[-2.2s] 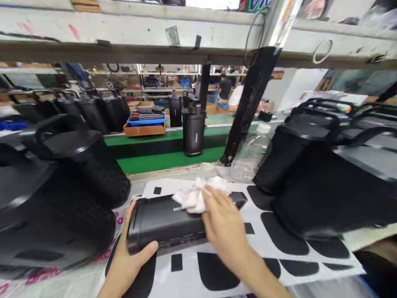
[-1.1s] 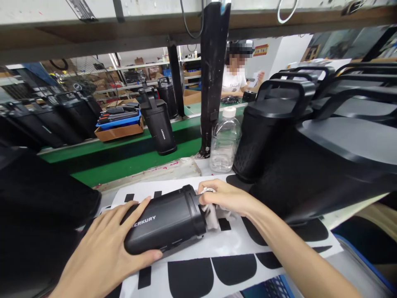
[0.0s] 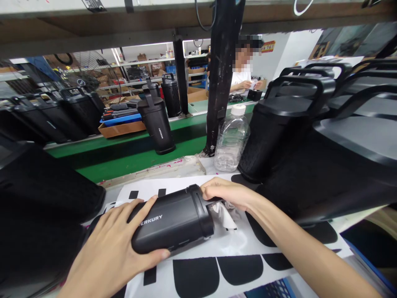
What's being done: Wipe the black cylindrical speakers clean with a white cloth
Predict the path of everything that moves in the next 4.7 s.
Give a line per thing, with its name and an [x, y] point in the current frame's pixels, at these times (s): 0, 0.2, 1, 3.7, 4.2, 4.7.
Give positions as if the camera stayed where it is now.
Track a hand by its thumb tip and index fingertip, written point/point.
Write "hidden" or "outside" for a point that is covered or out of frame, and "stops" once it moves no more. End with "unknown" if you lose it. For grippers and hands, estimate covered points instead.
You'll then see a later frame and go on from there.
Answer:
black cylindrical speaker: [155, 225] [155, 226] [156, 223] [164, 229] [159, 239] [154, 250]
white cloth: [225, 214] [226, 214] hidden [238, 184] outside [191, 210]
left hand: [157, 242]/[153, 198] [157, 242]/[153, 198] [158, 238]/[152, 196] [84, 236]/[103, 214] unknown

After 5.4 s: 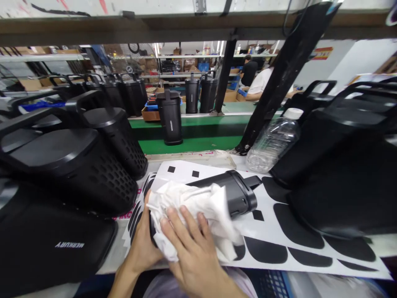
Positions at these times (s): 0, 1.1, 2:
white cloth: [192, 215] [255, 229] [208, 194]
left hand: [175, 235]/[149, 192] [171, 247]/[142, 192] [170, 236]/[144, 198]
right hand: [182, 244]/[168, 217] [254, 188]/[251, 188] [201, 211]/[193, 195]

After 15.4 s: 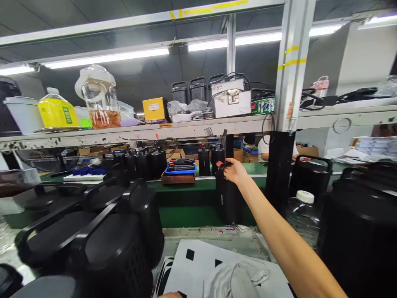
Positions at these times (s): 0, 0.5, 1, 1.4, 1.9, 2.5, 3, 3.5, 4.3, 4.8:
white cloth: [236, 282] [236, 282] [236, 282] [260, 243] stops
black cylindrical speaker: [228, 193] [234, 242] [187, 218] [196, 234] [203, 229] [190, 235] [189, 229] [193, 241] [188, 234] [187, 236]
right hand: [223, 151]/[219, 155] [356, 217]/[358, 250] outside/[248, 286] [276, 255]/[267, 235] outside outside outside outside outside unknown

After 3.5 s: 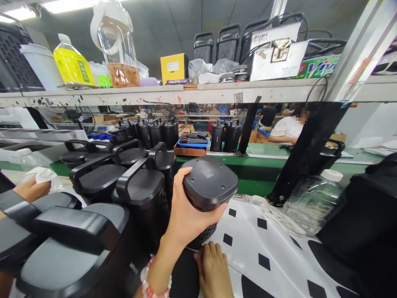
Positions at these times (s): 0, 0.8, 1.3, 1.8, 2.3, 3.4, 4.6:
black cylindrical speaker: [206, 201] [201, 198] [201, 199] [247, 215] [258, 234] [260, 231] [260, 231]
black pad with square cutout: [185, 273] [180, 273] [226, 261] [317, 237] [299, 245] [271, 236] [269, 234]
left hand: [219, 203]/[191, 170] [214, 197]/[186, 166] [213, 198]/[185, 166] [244, 243]/[238, 192] [261, 268]/[241, 192] [258, 264]/[238, 188] [261, 265]/[240, 191]
right hand: [202, 253]/[200, 257] [193, 258]/[191, 250] unknown

